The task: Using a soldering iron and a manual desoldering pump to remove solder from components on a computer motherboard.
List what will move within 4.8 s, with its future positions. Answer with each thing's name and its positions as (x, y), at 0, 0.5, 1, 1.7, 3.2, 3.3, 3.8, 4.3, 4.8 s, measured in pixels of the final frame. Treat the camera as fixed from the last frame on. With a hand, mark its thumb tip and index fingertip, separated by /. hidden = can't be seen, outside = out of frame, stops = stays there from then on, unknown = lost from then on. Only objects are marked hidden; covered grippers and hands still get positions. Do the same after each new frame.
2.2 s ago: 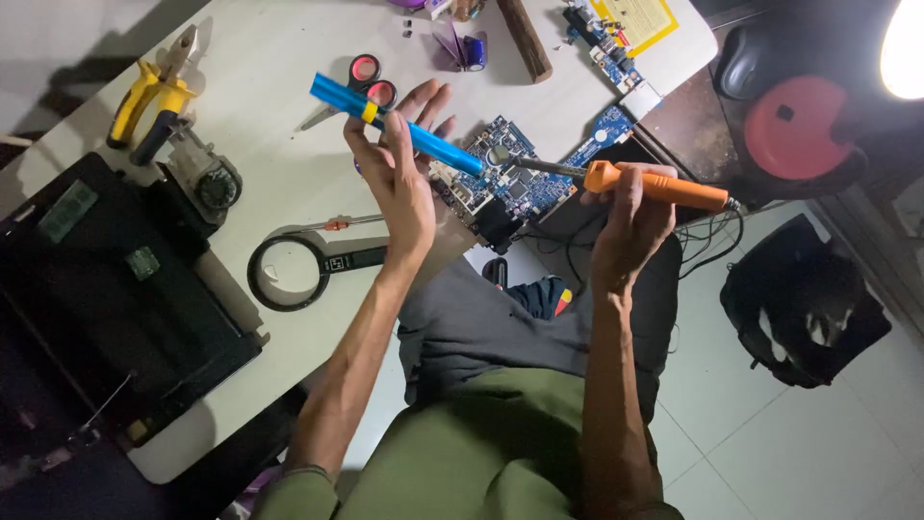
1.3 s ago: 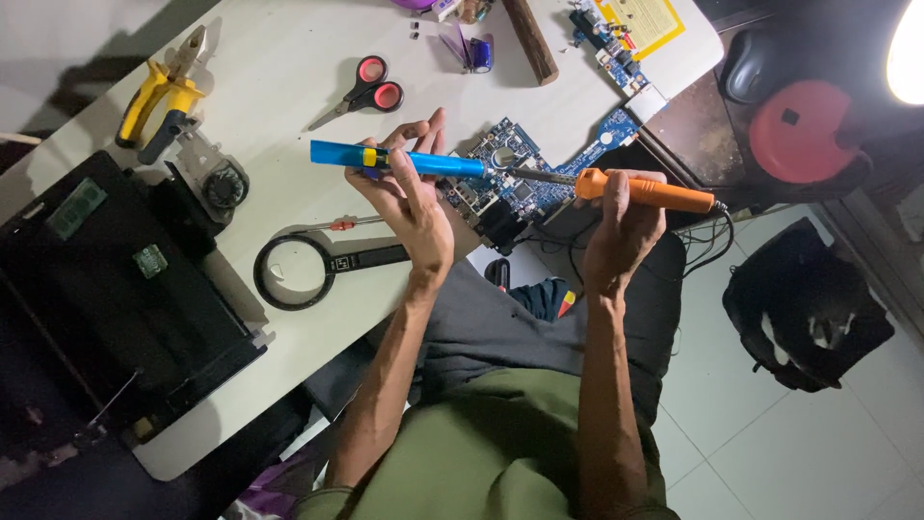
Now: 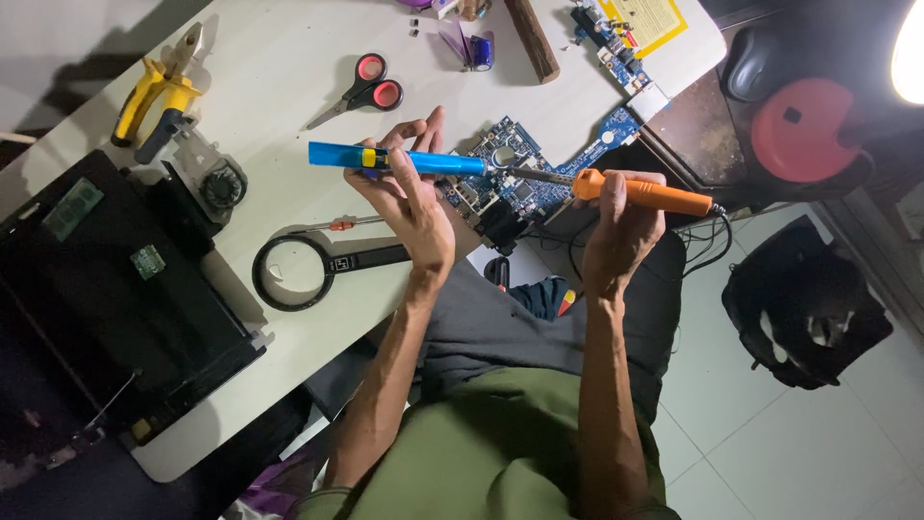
blue desoldering pump: (399, 160) (400, 161) (402, 159) (396, 159) (436, 217) (440, 213) (450, 188) (444, 104) (448, 82)
orange soldering iron: (612, 188) (613, 189) (613, 188) (614, 190) (675, 204) (675, 207) (670, 207) (648, 205) (612, 209)
left hand: (412, 148)/(381, 130) (413, 148)/(381, 130) (416, 148)/(384, 130) (411, 147)/(379, 129) (393, 196)/(432, 218) (406, 195)/(444, 185) (421, 165)/(445, 159) (417, 75)/(447, 49) (432, 56)/(459, 16)
right hand: (617, 179)/(616, 171) (619, 182)/(618, 172) (618, 183)/(620, 172) (624, 183)/(622, 175) (694, 199)/(677, 190) (691, 199)/(675, 190) (688, 203)/(674, 194) (655, 200)/(647, 196) (613, 201)/(614, 195)

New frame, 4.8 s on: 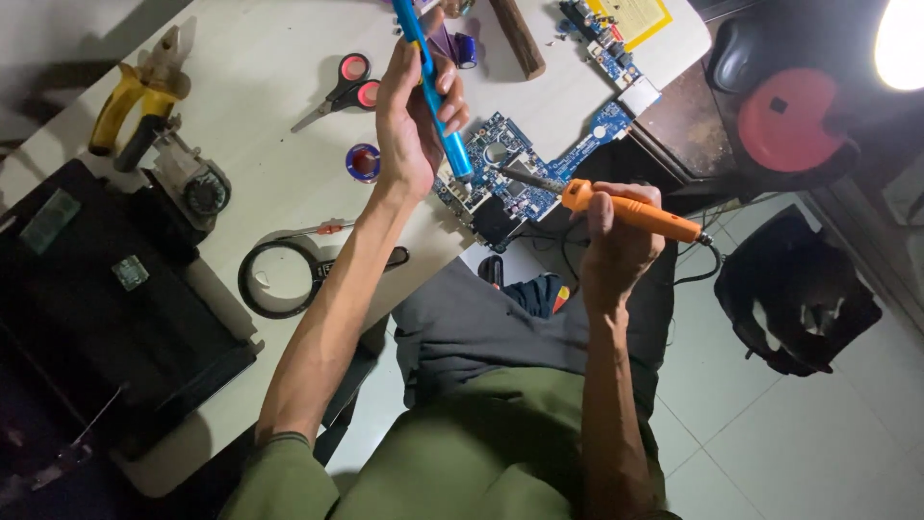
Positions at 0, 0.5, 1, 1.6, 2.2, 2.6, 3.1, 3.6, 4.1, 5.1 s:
left hand: (414, 53)/(440, 12) (404, 54)/(431, 19) (400, 53)/(427, 18) stops

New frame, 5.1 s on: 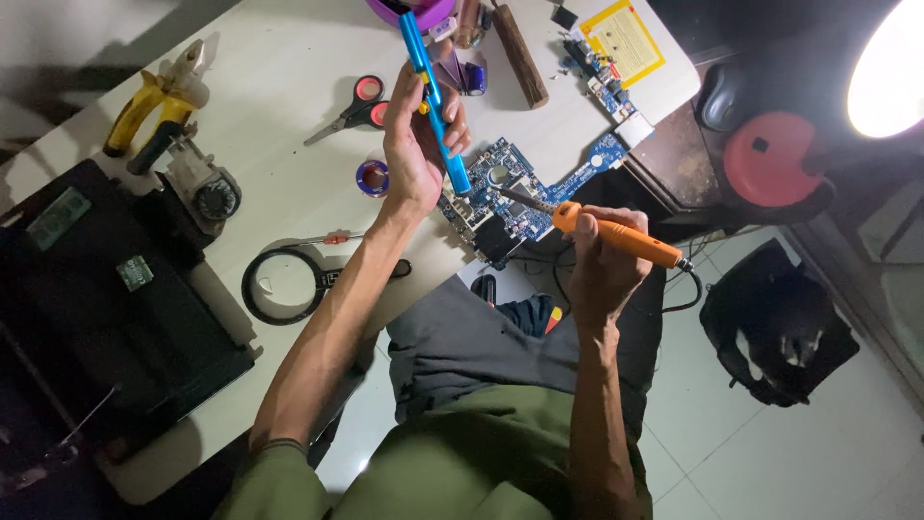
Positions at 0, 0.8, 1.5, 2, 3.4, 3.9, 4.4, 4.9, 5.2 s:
left hand: (419, 82)/(442, 50) (419, 82)/(446, 48) (425, 98)/(438, 63) (425, 102)/(437, 53) (425, 105)/(435, 57) (424, 103)/(434, 55) (421, 96)/(427, 44) stops

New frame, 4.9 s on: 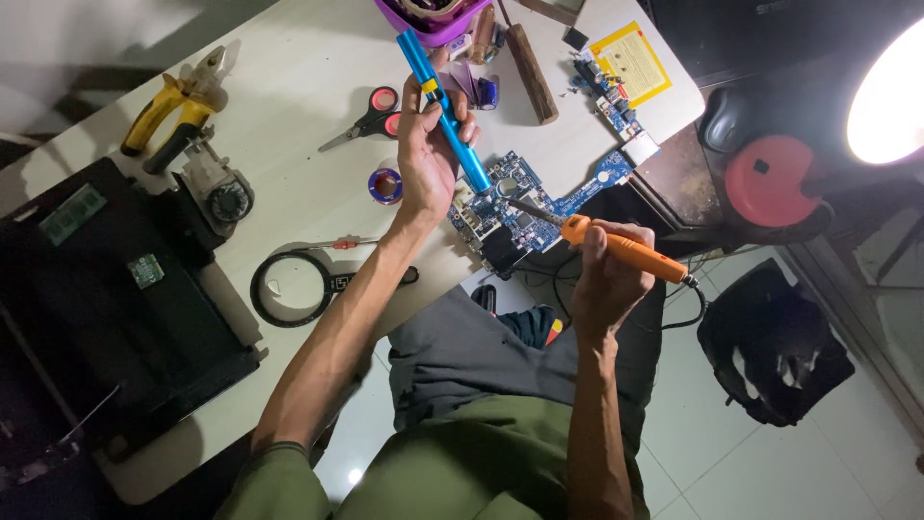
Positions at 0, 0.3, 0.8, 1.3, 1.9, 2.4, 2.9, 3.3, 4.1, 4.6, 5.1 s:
blue desoldering pump: (443, 113) (444, 113) (445, 112) (451, 112) (422, 157) (420, 158) (420, 156) (423, 156) (424, 159) (422, 159) (404, 210)
orange soldering iron: (596, 240) (596, 238) (597, 238) (599, 238) (602, 236) (598, 235) (597, 237) (597, 236) (597, 235) (599, 237) (644, 238)
left hand: (437, 107)/(444, 66) (437, 106)/(442, 60) (441, 105)/(442, 59) (452, 107)/(452, 64) (428, 159)/(389, 119) (423, 159)/(386, 123) (429, 156)/(386, 119) (432, 157)/(391, 118) (437, 158)/(400, 129) (432, 158)/(405, 130) (310, 211)/(398, 226)
right hand: (598, 232)/(601, 228) (596, 231)/(596, 228) (598, 228)/(603, 225) (601, 226)/(604, 224) (603, 227)/(609, 215) (599, 225)/(606, 214) (598, 227)/(609, 217) (600, 225)/(610, 215) (601, 223)/(608, 215) (602, 225)/(609, 216) (658, 229)/(645, 218)

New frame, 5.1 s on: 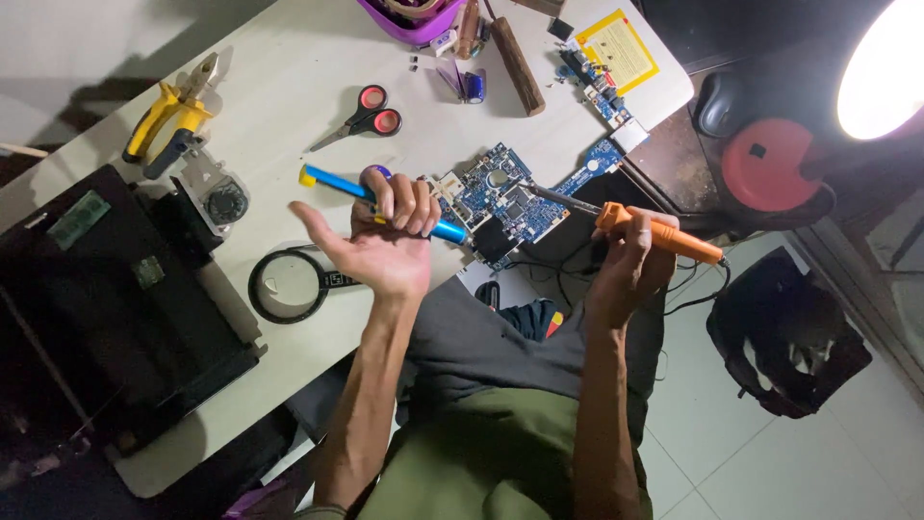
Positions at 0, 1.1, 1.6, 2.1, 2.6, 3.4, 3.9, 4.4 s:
blue desoldering pump: (385, 204) (453, 258) (418, 194) (424, 109) (417, 114) stops
orange soldering iron: (631, 225) (651, 238) (630, 231) (605, 221) (594, 211) stops
left hand: (292, 207)/(381, 220) (424, 252)/(450, 238) (383, 182)/(409, 154) (416, 96)/(416, 53) (410, 103)/(409, 63) (411, 107)/(413, 69) stops
right hand: (644, 215)/(631, 205) (665, 231)/(653, 220) (637, 222)/(628, 215) (611, 216)/(601, 212) (600, 204)/(591, 199) (593, 206)/(588, 205) stops

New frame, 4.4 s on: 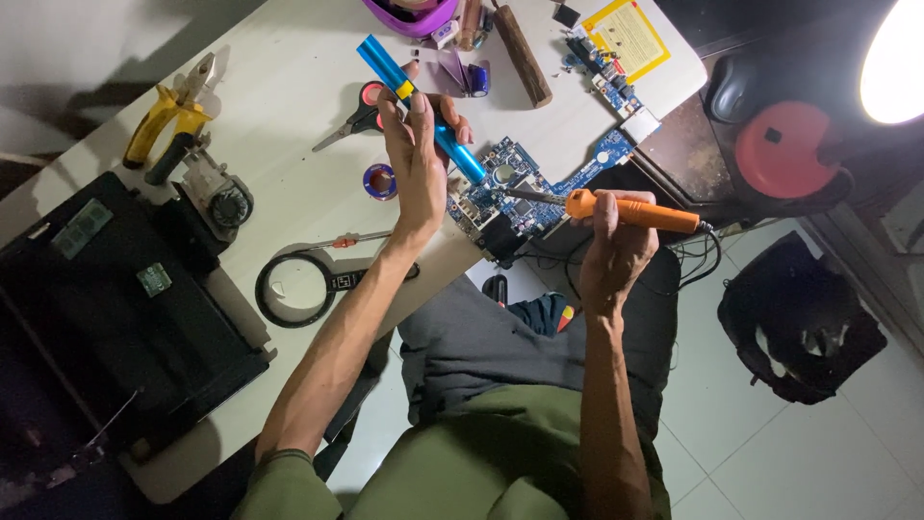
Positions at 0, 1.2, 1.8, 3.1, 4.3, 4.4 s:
blue desoldering pump: (423, 111) (428, 113) (426, 116) (476, 266) (439, 115) (438, 115)
orange soldering iron: (602, 208) (603, 208) (605, 211) (693, 225) (617, 212) (615, 211)
left hand: (419, 102)/(418, 67) (426, 107)/(429, 93) (422, 105)/(430, 95) (446, 255)/(483, 257) (434, 110)/(435, 68) (433, 108)/(435, 72)
right hand: (608, 200)/(598, 199) (609, 201)/(603, 198) (612, 202)/(606, 200) (715, 221)/(698, 212) (626, 204)/(613, 202) (622, 203)/(614, 202)

